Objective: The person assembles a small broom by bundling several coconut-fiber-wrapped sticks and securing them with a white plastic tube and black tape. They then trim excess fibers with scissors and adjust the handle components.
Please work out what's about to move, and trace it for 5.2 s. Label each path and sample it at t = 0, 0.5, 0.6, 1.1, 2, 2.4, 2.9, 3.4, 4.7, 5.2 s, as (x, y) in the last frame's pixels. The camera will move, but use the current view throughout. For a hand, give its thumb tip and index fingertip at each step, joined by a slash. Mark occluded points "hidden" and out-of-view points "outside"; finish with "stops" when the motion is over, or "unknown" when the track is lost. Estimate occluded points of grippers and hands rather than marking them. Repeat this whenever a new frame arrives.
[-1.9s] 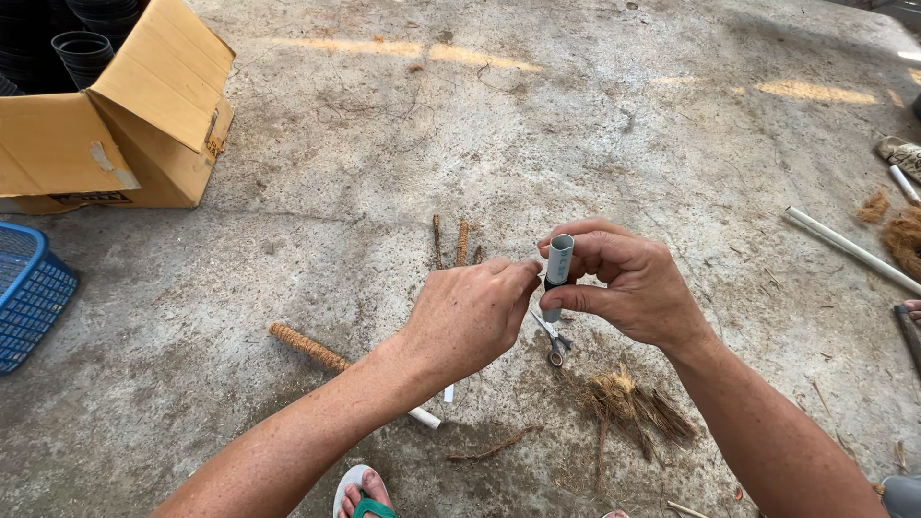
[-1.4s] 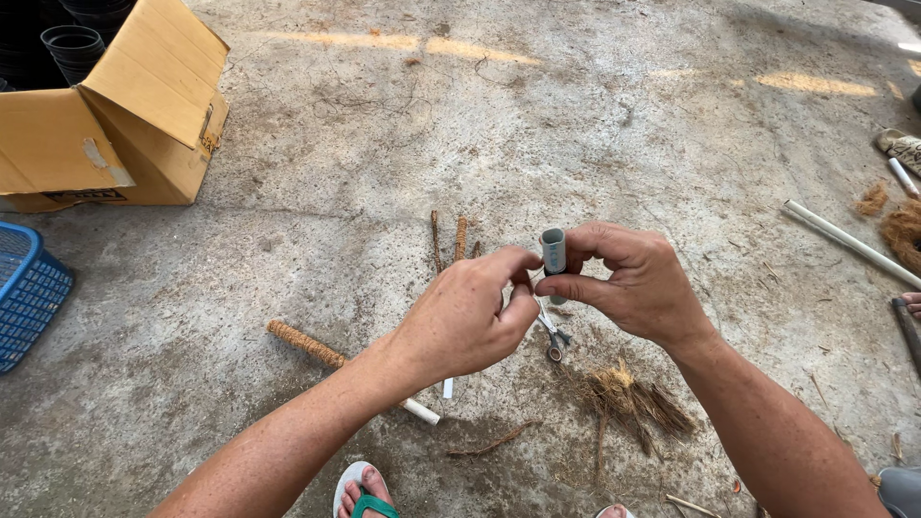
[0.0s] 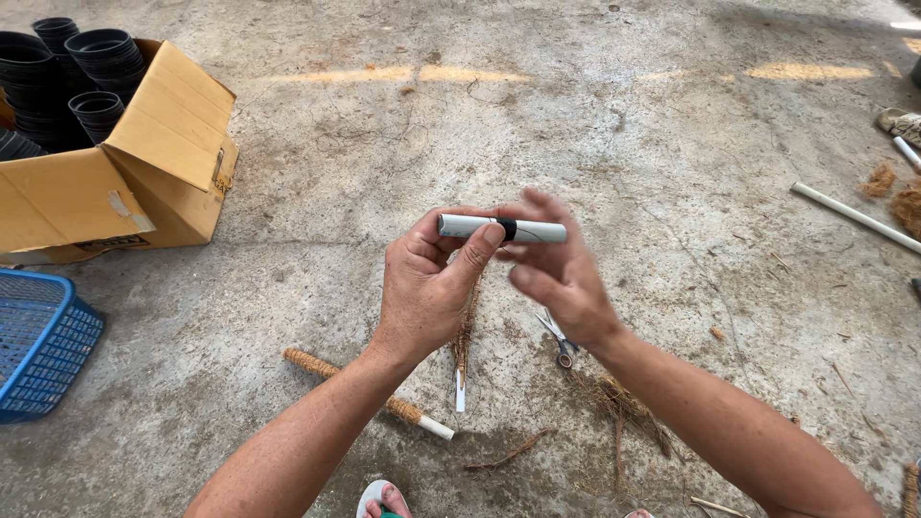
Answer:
short gray plastic tube with black band: (502, 230) (464, 240) (455, 257) (474, 286) (464, 289) (484, 291) (469, 296) (465, 285) (460, 296) (473, 279)
coconut-fiber-wrapped pipe: (368, 393) (368, 393) (368, 393) (368, 393) (373, 391) (380, 423) (380, 424) (378, 432) (419, 442) (435, 434)
left hand: (495, 233)/(498, 222) (468, 249)/(462, 237) (460, 265)/(456, 262) (466, 282)/(467, 284) (465, 291)/(459, 298) (471, 282)/(473, 287) (474, 299)/(466, 307) (470, 288)/(469, 296) (466, 301)/(459, 311) (464, 273)/(461, 281)
right hand: (508, 279)/(514, 200) (476, 293)/(468, 298) (484, 288)/(475, 294) (486, 309)/(473, 319) (498, 293)/(489, 300) (506, 286)/(499, 294) (499, 291)/(487, 298) (484, 325)/(473, 333) (475, 329)/(471, 342) (482, 320)/(476, 338)

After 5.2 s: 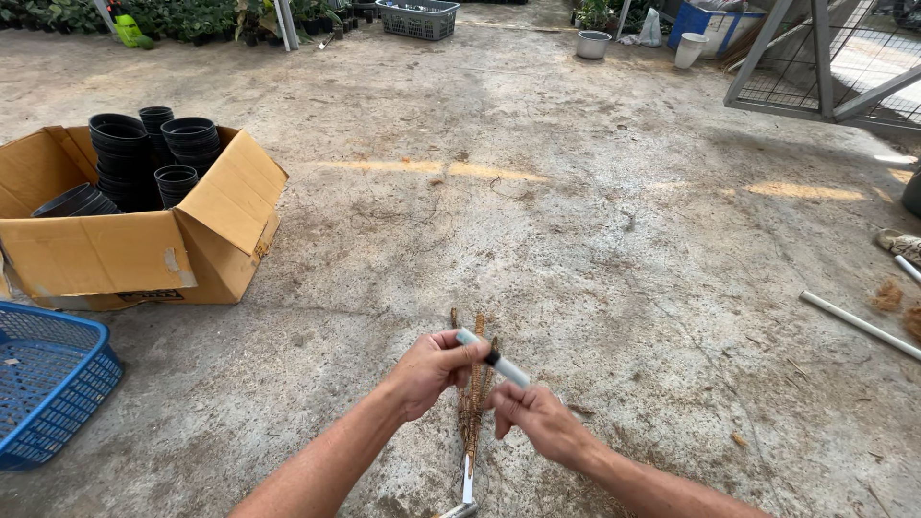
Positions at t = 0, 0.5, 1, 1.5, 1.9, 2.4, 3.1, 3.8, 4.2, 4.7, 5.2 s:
short gray plastic tube with black band: (492, 357) (496, 397) (498, 393) (481, 356) (495, 345) (496, 390) (509, 383) (511, 398) (509, 367) (517, 394) (505, 354)
coconut-fiber-wrapped pipe: (449, 514) (455, 510) (500, 503) (511, 485) (492, 490) (456, 488) (455, 483) (477, 479) (479, 450) (497, 455) (488, 420)
left hand: (484, 351)/(480, 359) (491, 379)/(484, 384) (498, 380)/(490, 389) (492, 365)/(484, 376) (485, 337)/(486, 346) (490, 374)/(487, 382) (501, 368)/(499, 377) (507, 383)/(504, 390) (502, 368)/(502, 370) (514, 382)/(509, 390) (503, 354)/(502, 359)
right hand: (498, 399)/(490, 417) (517, 379)/(504, 390) (517, 369)/(512, 377) (501, 384)/(502, 394) (499, 387)/(494, 397) (508, 390)/(500, 401) (520, 391)/(510, 397) (527, 394)/(514, 400) (508, 420)/(494, 417) (529, 393)/(522, 403) (511, 415)/(498, 408)

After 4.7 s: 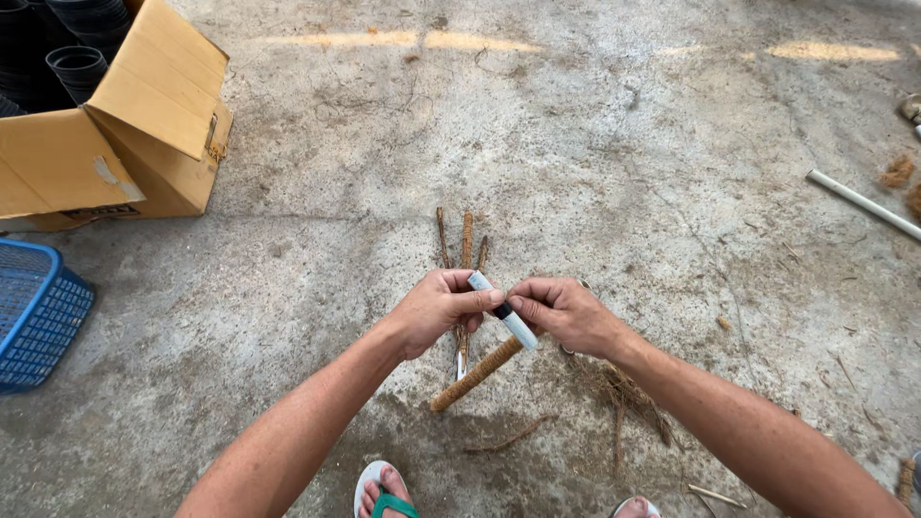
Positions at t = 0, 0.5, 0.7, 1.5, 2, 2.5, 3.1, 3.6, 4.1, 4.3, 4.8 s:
short gray plastic tube with black band: (502, 309) (489, 269) (483, 293) (498, 314) (505, 323) (566, 257) (582, 236) (515, 345) (504, 208) (497, 205) (522, 244)
coconut-fiber-wrapped pipe: (485, 368) (474, 336) (489, 351) (493, 345) (498, 341) (484, 300) (429, 282) (396, 279) (347, 277) (354, 279) (408, 256)
left hand: (499, 297)/(495, 306) (487, 269)/(486, 274) (494, 302)/(488, 309) (505, 315)/(504, 322) (502, 364)/(465, 326) (508, 312)/(499, 294) (462, 262)/(434, 245) (395, 270)/(405, 259) (381, 267)/(375, 277) (382, 264)/(377, 271) (413, 260)/(423, 245)
right hand: (516, 306)/(509, 317) (497, 330)/(484, 324) (503, 324)/(494, 331) (507, 335)/(494, 306) (508, 343)/(500, 333) (563, 272)/(547, 266) (577, 276)/(556, 260) (515, 370)/(511, 368) (495, 226)/(488, 210) (481, 197)/(487, 190) (536, 238)/(512, 232)

